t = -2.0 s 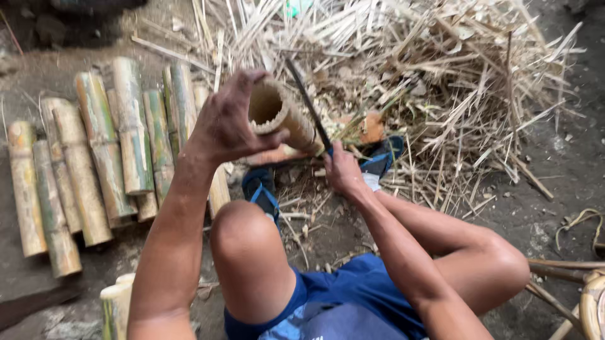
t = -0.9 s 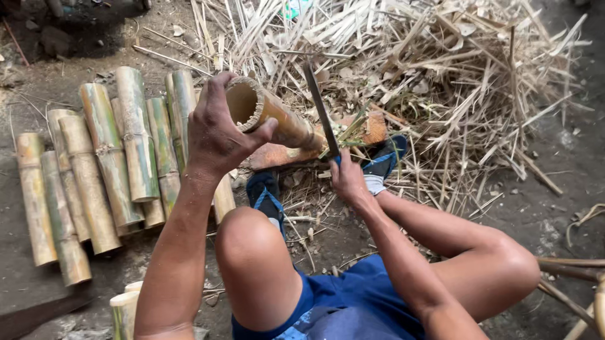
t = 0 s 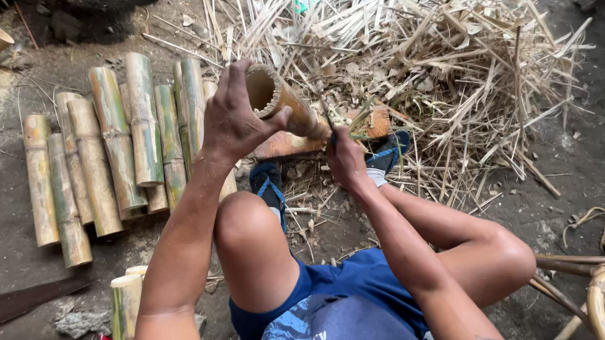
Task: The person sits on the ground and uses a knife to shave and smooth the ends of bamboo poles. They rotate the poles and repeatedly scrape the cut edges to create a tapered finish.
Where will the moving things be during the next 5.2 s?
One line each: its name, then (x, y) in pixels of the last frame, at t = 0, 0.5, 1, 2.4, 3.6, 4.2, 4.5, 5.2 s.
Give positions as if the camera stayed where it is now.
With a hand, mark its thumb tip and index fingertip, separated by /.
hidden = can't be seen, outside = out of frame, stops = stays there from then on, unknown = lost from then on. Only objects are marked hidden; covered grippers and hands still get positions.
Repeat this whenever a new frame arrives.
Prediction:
long hollow bamboo pole: (286, 107) (279, 116) (282, 129) (259, 127) (256, 130) (274, 131) (263, 130) (264, 125)
long knife with blue handle: (325, 111) (293, 94) (312, 125) (292, 105) (317, 132) (253, 100) (292, 105) (315, 125)
left hand: (283, 113)/(246, 65) (276, 138)/(251, 81) (286, 148)/(256, 97) (255, 139)/(210, 96) (252, 143)/(220, 96) (263, 155)/(237, 97) (260, 150)/(232, 105) (254, 131)/(231, 85)
right hand: (334, 148)/(343, 141) (322, 172)/(327, 147) (317, 159)/(323, 139) (300, 149)/(306, 151) (322, 161)/(328, 164) (300, 168)/(305, 161) (308, 156)/(312, 159) (321, 161)/(327, 169)

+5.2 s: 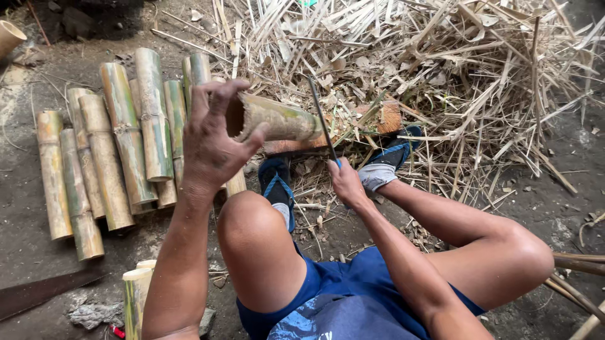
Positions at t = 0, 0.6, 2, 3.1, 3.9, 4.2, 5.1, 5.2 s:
long hollow bamboo pole: (274, 120) (274, 123) (281, 131) (282, 113) (276, 110) (288, 111) stops
long knife with blue handle: (323, 123) (291, 111) (310, 108) (290, 93) (334, 141) (311, 86) (310, 89) (286, 91)
left hand: (264, 126)/(242, 79) (261, 131)/(240, 92) (272, 146)/(263, 110) (280, 129)/(256, 79) (261, 122)/(247, 69) (290, 123)/(277, 84) (275, 127)/(264, 88) (276, 129)/(267, 91)
right hand: (329, 159)/(335, 167) (313, 166)/(316, 165) (317, 156)/(325, 162) (313, 154)/(322, 143) (339, 177)/(347, 176) (329, 159)/(335, 152) (328, 159)/(333, 148) (320, 160)/(327, 148)

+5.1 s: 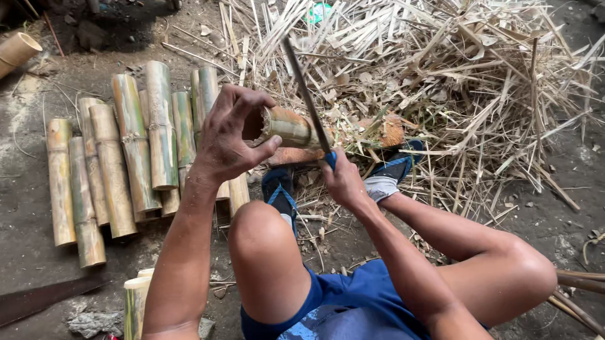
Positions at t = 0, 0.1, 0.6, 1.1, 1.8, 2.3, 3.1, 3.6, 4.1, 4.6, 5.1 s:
long hollow bamboo pole: (286, 127) (289, 129) (295, 134) (293, 140) (276, 121) (273, 121) (273, 124) (267, 126) (260, 129) (278, 128) (275, 129)
long knife with blue handle: (310, 104) (288, 105) (310, 135) (339, 140) (337, 155) (279, 94) (317, 131) (305, 118) (315, 145) (276, 105) (309, 135)
left hand: (276, 139)/(267, 102) (277, 141)/(270, 105) (279, 154)/(278, 122) (278, 153)/(274, 123) (271, 132)/(220, 80) (272, 139)/(240, 88) (271, 126)/(242, 87) (259, 129)/(230, 94) (250, 126)/(218, 92) (278, 135)/(236, 86) (270, 132)/(232, 90)
right hand: (327, 171)/(332, 161) (319, 172)/(326, 160) (331, 170)/(336, 162) (343, 171)/(349, 167) (339, 191)/(347, 190) (314, 171)/(320, 156) (328, 168)/(336, 166) (321, 168)/(325, 166) (331, 191)/(339, 183) (313, 181)/(318, 163) (321, 176)/(326, 165)

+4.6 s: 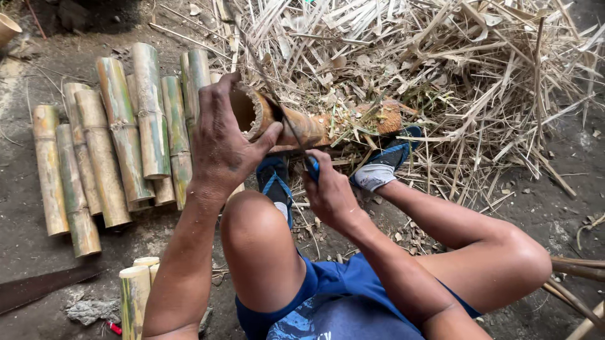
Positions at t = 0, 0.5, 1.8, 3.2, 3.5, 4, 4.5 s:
long hollow bamboo pole: (276, 121) (274, 123) (264, 119) (262, 130) (267, 135) (268, 126) (258, 110)
long knife with blue handle: (274, 96) (308, 127) (322, 128) (304, 130) (319, 130) (330, 133) (347, 139)
left hand: (276, 128)/(232, 77) (268, 126)/(227, 81) (251, 115)/(217, 74) (251, 139)/(230, 99) (255, 146)/(235, 102) (250, 125)/(221, 84) (239, 100)/(147, 87)
right hand: (312, 175)/(317, 157) (320, 168)/(325, 158) (329, 168)/(337, 164) (317, 168)/(321, 155) (330, 169)/(336, 156) (340, 174)/(346, 168) (352, 175)/(359, 172)

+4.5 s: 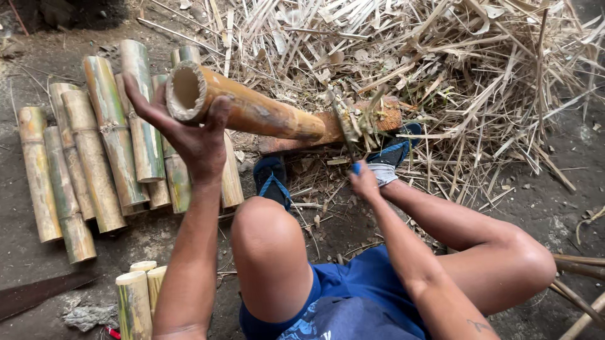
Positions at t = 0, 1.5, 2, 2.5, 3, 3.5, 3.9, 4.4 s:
long hollow bamboo pole: (251, 110) (179, 87) (181, 92) (177, 92) (177, 95) (178, 100) (175, 99) (172, 97)
long knife with blue handle: (344, 132) (306, 120) (282, 99) (294, 104) (290, 106) (290, 116) (287, 114) (288, 102)
left hand: (230, 101)/(127, 88) (234, 103)/(188, 98) (237, 106)/(193, 99) (232, 106)/(187, 100) (234, 109)/(188, 103) (234, 113)/(190, 105) (234, 114)/(189, 105) (232, 111)/(182, 106)
right hand: (350, 170)/(356, 165) (316, 160)/(323, 155) (303, 141)/(307, 135) (310, 145)/(315, 140) (310, 147)/(315, 140) (310, 149)/(314, 144) (310, 153)/(314, 149) (311, 150)/(314, 142)

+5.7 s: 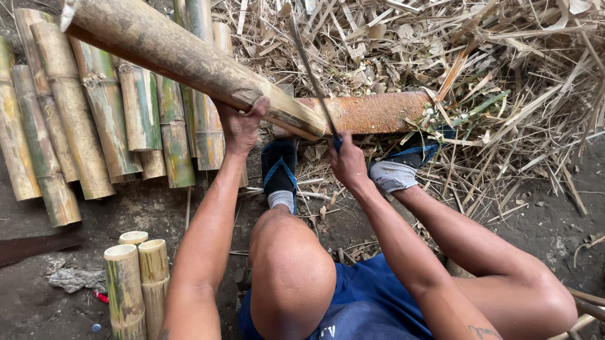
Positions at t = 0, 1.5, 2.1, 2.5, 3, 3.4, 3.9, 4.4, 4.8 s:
long hollow bamboo pole: (199, 69) (212, 74) (206, 68) (203, 70) (208, 67) (209, 64) (204, 71) (206, 65) (202, 66)
long knife with blue handle: (316, 87) (325, 106) (332, 64) (324, 69) (335, 60) (326, 90) (328, 102) (337, 66) (328, 72)
left hand: (268, 104)/(220, 76) (269, 115)/(231, 79) (263, 99)/(223, 73) (261, 97)/(219, 72) (265, 99)/(231, 71) (264, 100)/(233, 72) (260, 103)/(210, 75) (268, 94)/(219, 71) (262, 96)/(209, 72)
right hand: (334, 140)/(339, 136) (338, 150)/(345, 147) (338, 134)/(346, 126) (337, 135)/(343, 133) (345, 127)/(349, 125) (338, 138)/(346, 134) (334, 144)/(342, 141) (343, 135)/(350, 128) (342, 137)/(348, 133)

